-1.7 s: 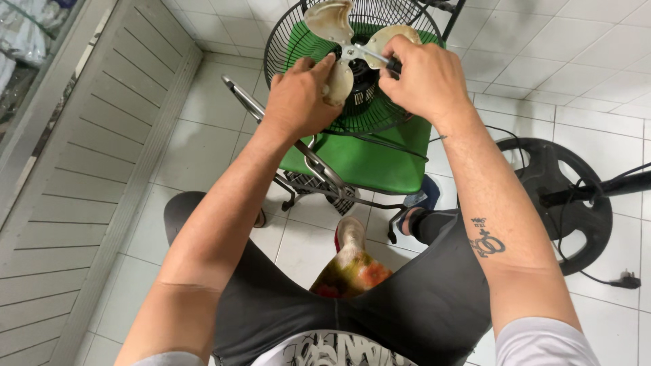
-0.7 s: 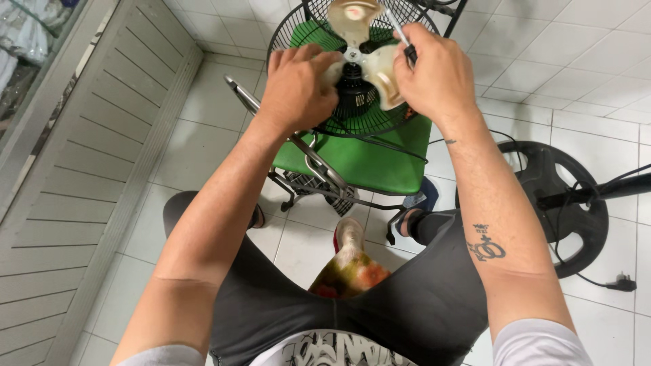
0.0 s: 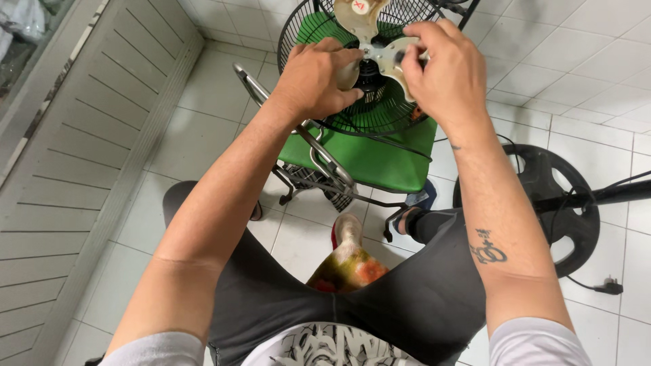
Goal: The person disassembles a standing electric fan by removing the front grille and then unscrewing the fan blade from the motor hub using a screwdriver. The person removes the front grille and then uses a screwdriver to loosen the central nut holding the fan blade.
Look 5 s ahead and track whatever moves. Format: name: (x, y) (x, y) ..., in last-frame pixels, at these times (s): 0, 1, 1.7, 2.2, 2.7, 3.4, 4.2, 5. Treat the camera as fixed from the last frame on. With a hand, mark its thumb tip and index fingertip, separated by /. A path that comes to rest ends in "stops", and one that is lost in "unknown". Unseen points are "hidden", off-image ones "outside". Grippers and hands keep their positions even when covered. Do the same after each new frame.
black-handled screwdriver: (415, 51) (409, 52) (390, 64) (410, 52) (435, 44) (421, 55) (405, 74) (492, 43)
left hand: (356, 97)/(359, 54) (357, 87)/(358, 48) (355, 81)/(357, 46) (356, 83)/(357, 46) (349, 80)/(355, 50) (376, 80)/(367, 53) (379, 93)/(358, 54) (352, 84)/(352, 52)
right hand: (411, 48)/(411, 36) (408, 52)/(424, 40) (385, 69)/(404, 55) (411, 50)/(434, 44) (452, 37)/(471, 29) (430, 47)/(449, 38) (400, 79)/(421, 73) (507, 22)/(521, 10)

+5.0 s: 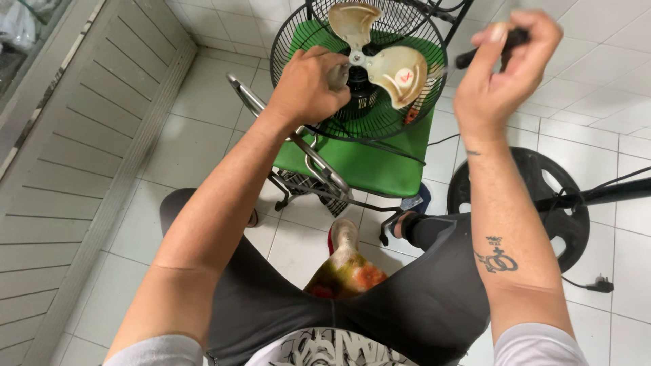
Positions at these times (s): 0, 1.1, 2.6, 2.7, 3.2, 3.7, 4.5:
beige three-blade fan propeller: (358, 59) (377, 63) stops
front wire grille with logo cap: hidden outside outside outside outside (388, 40) (388, 53)
left hand: (345, 92)/(344, 61) (305, 25)/outside outside outside outside (338, 38)/(295, 8) (337, 51)/(300, 14)
right hand: (492, 34)/(505, 24) (447, 39)/(453, 55) outside outside outside/(491, 25) (476, 54)/(468, 82) (481, 60)/(478, 76)

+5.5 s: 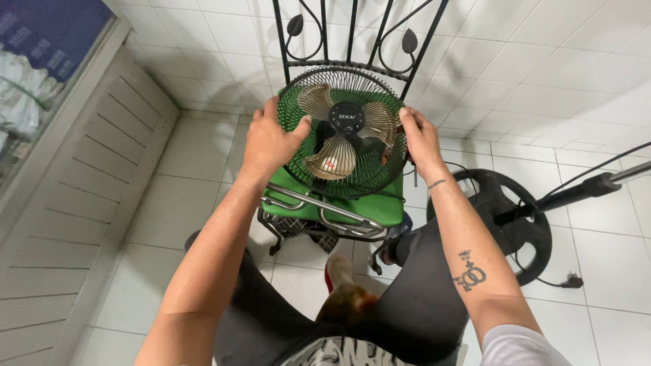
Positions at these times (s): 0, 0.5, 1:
beige three-blade fan propeller: (343, 132) (332, 125) (336, 70)
front wire grille with logo cap: (346, 122) (335, 114) (336, 58)
fan body with rear grille and chrome stand: (342, 144) (333, 137) (333, 83)
left hand: (308, 119)/(274, 94) (299, 113)/(272, 109) (293, 65)/(257, 57)
right hand: (405, 111)/(398, 109) (392, 108)/(393, 97) (401, 46)/(409, 24)

